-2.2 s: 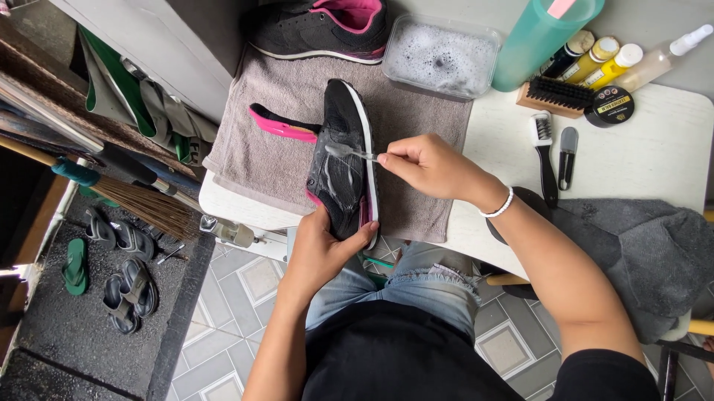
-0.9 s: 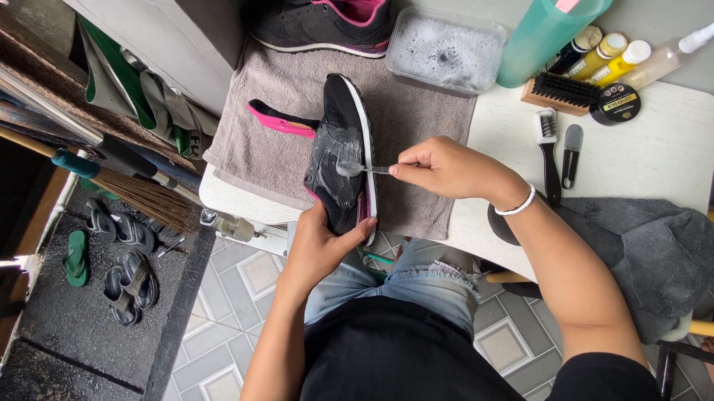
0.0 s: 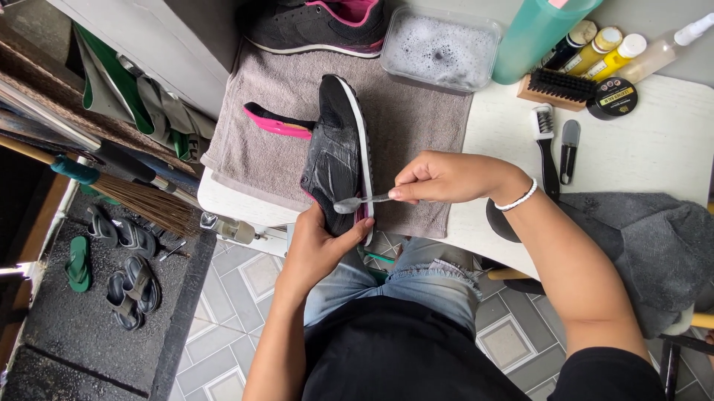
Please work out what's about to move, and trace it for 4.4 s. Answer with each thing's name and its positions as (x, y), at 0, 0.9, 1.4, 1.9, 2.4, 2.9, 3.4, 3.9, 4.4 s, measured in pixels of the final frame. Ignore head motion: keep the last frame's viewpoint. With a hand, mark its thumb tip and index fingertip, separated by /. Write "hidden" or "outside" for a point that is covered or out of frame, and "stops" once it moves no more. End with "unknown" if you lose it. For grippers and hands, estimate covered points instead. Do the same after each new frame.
clear gray toothbrush: (375, 199) (364, 157) (362, 178) (379, 178) (497, 94) (493, 106) (492, 111) (489, 127) (459, 122)
right hand: (396, 194)/(418, 206) (386, 160)/(406, 187) (384, 182)/(411, 203) (401, 179)/(430, 195) (515, 115)/(511, 96) (504, 132)/(501, 118) (502, 134)/(500, 121) (494, 152)/(497, 147) (477, 144)/(461, 147)

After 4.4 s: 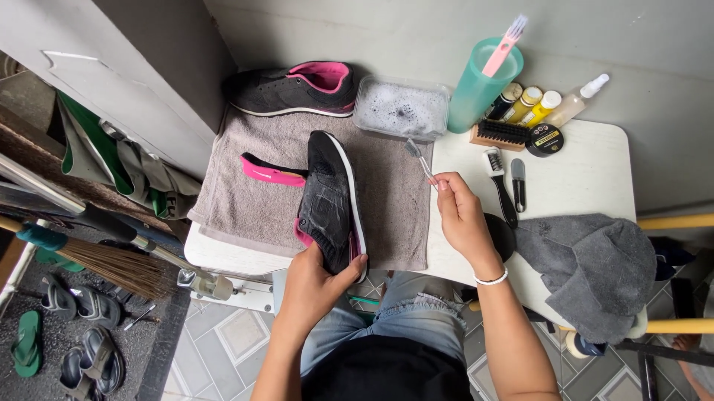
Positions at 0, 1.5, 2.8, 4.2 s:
clear gray toothbrush: (425, 166) (417, 114) (412, 125) (401, 117)
right hand: (442, 184)/(430, 187) (433, 107)/(443, 118) (442, 106)/(432, 112) (429, 110)/(421, 114)

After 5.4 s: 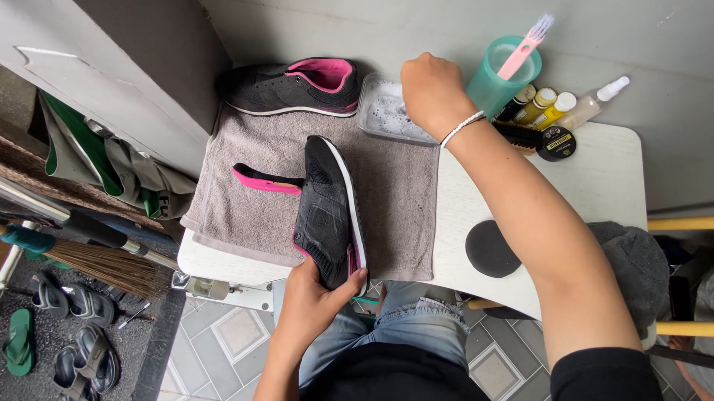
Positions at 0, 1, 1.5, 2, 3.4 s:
right hand: (431, 95)/(420, 96) (419, 103)/(427, 114) (417, 104)/(427, 102) (410, 111)/(429, 113) (402, 101)/(400, 106)

